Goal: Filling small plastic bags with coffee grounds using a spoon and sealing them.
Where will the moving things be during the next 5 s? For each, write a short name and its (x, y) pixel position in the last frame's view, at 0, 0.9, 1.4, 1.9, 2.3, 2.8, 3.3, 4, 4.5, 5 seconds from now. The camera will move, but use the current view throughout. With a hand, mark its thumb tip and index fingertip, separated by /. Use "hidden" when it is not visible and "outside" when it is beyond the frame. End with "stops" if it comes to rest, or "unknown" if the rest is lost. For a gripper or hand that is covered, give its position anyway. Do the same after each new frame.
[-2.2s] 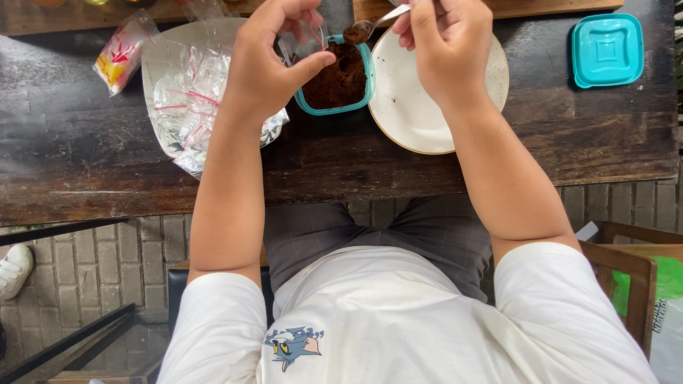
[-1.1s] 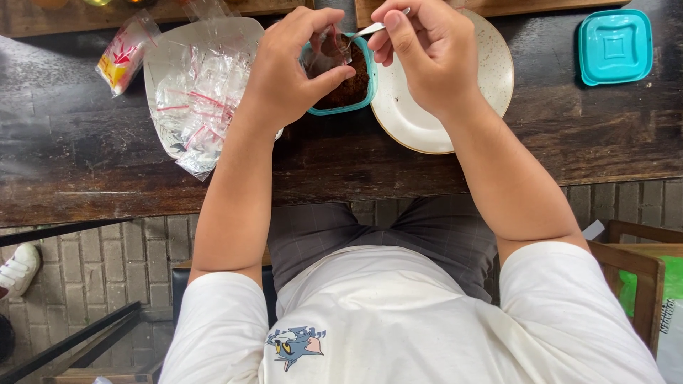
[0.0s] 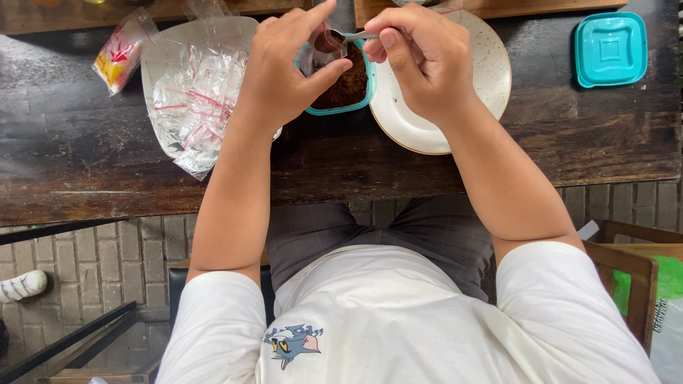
metal spoon: (355, 36) (350, 33) (369, 20) (366, 39) (365, 33) (353, 48) (356, 46) (370, 32) (365, 42) (380, 15)
small clear zip bag: (322, 49) (321, 41) (317, 36) (309, 26) (306, 24) (308, 24) (302, 26) (305, 31) (306, 28) (309, 40)
left hand: (348, 59)/(337, 6) (348, 55)/(338, 18) (343, 45)/(331, 10) (322, 30)/outside (316, 31)/(313, 1) (319, 29)/(313, 2) (315, 29)/(311, 3) (321, 35)/(315, 3) (322, 39)/(318, 7) (327, 50)/(323, 16)
right hand: (389, 29)/(371, 29) (387, 42)/(365, 42) (424, 5)/(401, 5) (391, 10)/(377, 18) (397, 8)/(381, 15) (384, 25)/(369, 34) (385, 19)/(370, 30) (390, 9)/(379, 18) (384, 14)/(372, 28) outside

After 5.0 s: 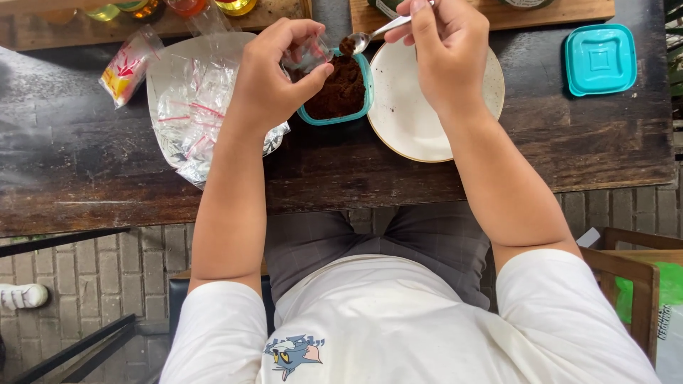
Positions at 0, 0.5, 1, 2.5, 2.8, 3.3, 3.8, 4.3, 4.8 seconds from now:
metal spoon: (376, 33) (358, 43) (364, 30) (368, 39) (352, 48) (379, 28) (360, 54) (365, 58) (375, 31)
left hand: (326, 65)/(322, 35) (340, 74)/(337, 42) (330, 59)/(326, 29) (338, 72)/(336, 43) (334, 68)/(331, 39) (321, 56)/(318, 28) (324, 59)/(321, 30) (324, 58)/(321, 31) (327, 68)/(325, 38)
right hand: (420, 1)/(398, 15) (398, 13)/(379, 25) (414, 16)/(395, 34) (411, 10)/(388, 26) (387, 39)/(371, 39) (425, 8)/(404, 28) (379, 34)/(367, 42) (389, 28)/(374, 40) outside/(401, 44)

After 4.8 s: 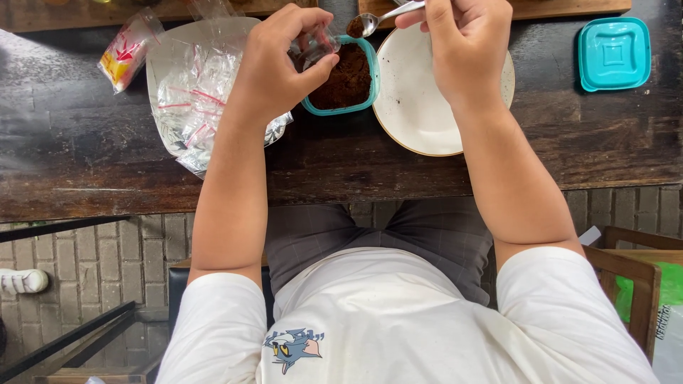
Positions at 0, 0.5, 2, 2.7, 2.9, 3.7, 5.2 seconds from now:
metal spoon: (383, 17) (364, 31) (359, 78) (361, 89) stops
small clear zip bag: (316, 47) (322, 49) (310, 22) (343, 41) (342, 40) (353, 41) (393, 2)
left hand: (332, 56)/(331, 24) (341, 61)/(340, 28) (315, 23)/outside (362, 47)/(354, 13) (359, 48)/(353, 12) (335, 20)/(339, 27) (389, 29)/(380, 23)
right hand: outside/(410, 32) (406, 1)/(387, 11) (361, 117)/(358, 88) (358, 52)/(360, 44) (367, 38)/(364, 42) (373, 42)/(373, 8) outside/(411, 5)

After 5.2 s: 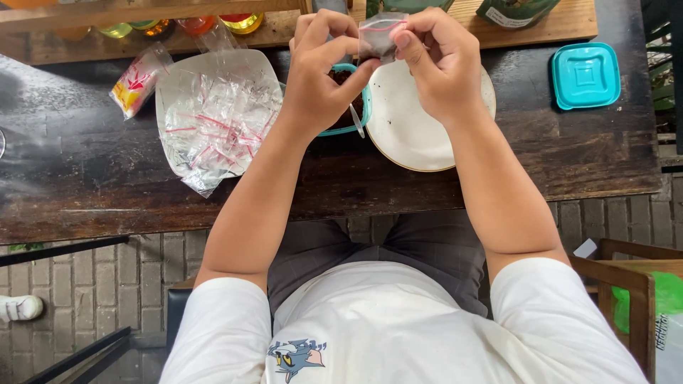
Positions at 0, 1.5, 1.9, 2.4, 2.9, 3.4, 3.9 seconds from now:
small clear zip bag: (380, 37) (375, 44) (387, 30) (366, 34) (369, 36) (376, 37) (378, 47)
left hand: (377, 60)/(369, 55) (378, 58)/(370, 58) (379, 58)/(374, 51) (364, 46)/(364, 39) (368, 52)/(370, 41) (370, 52)/(369, 45) (366, 50)/(362, 31)
right hand: (402, 35)/(396, 39) (398, 36)/(395, 42) (412, 29)/(403, 35) (403, 34)/(408, 52) (384, 49)/(389, 55) (387, 48)/(392, 55) (393, 38)/(393, 45)

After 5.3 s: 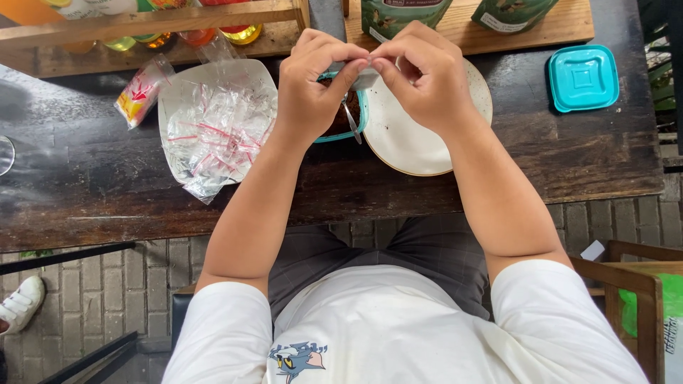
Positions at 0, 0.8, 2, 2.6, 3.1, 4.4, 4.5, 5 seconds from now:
small clear zip bag: (363, 73) (375, 54) (365, 72) (362, 75) (368, 75) (453, 75) (453, 74) (441, 92)
left hand: (363, 57)/(365, 56) (382, 83)/(371, 42) (361, 58)/(365, 61) (372, 67)/(367, 62) (365, 60)/(364, 62) (353, 59)/(358, 59) (336, 50)/(353, 46) (296, 41)/(299, 53)
right hand: (374, 58)/(373, 57) (392, 49)/(378, 49) (377, 56)/(379, 62) (376, 59)/(377, 65) (379, 63)/(377, 59) (462, 52)/(467, 53) (460, 48)/(476, 56) (468, 27)/(450, 39)

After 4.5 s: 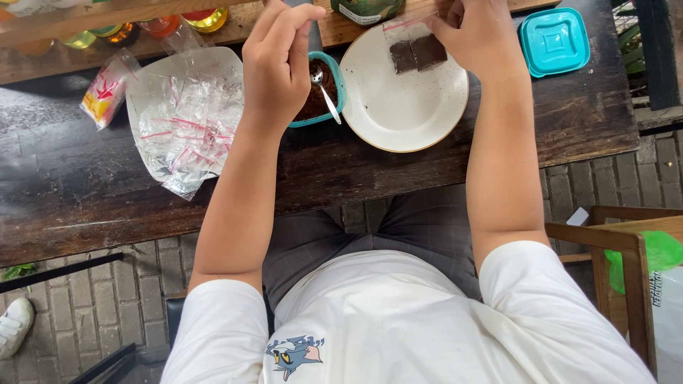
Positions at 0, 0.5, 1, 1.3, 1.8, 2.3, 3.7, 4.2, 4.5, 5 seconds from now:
small clear zip bag: (429, 45) (417, 60) (417, 60) (417, 60) (417, 60) hidden hidden hidden hidden hidden
small clear zip bag: hidden hidden hidden hidden (184, 51) (185, 44) (337, 46) (323, 46) (327, 48) (333, 58)
left hand: (306, 22)/(323, 18) (263, 15)/(268, 28) (155, 98)/(154, 75) (166, 68)/(153, 50) (167, 48)/(169, 56) (150, 37)/(159, 37) (361, 68)/(338, 25) (352, 63)/(329, 22) (356, 65)/(331, 23) (358, 59)/(339, 34)
right hand: (434, 19)/(450, 25) outside/(423, 6) (430, 5)/(399, 12) (409, 13)/(389, 17) (415, 14)/(393, 20) (397, 23)/(380, 22) (331, 54)/(360, 59) (354, 20)/(349, 40) (339, 40)/(344, 47) (340, 38)/(348, 51)

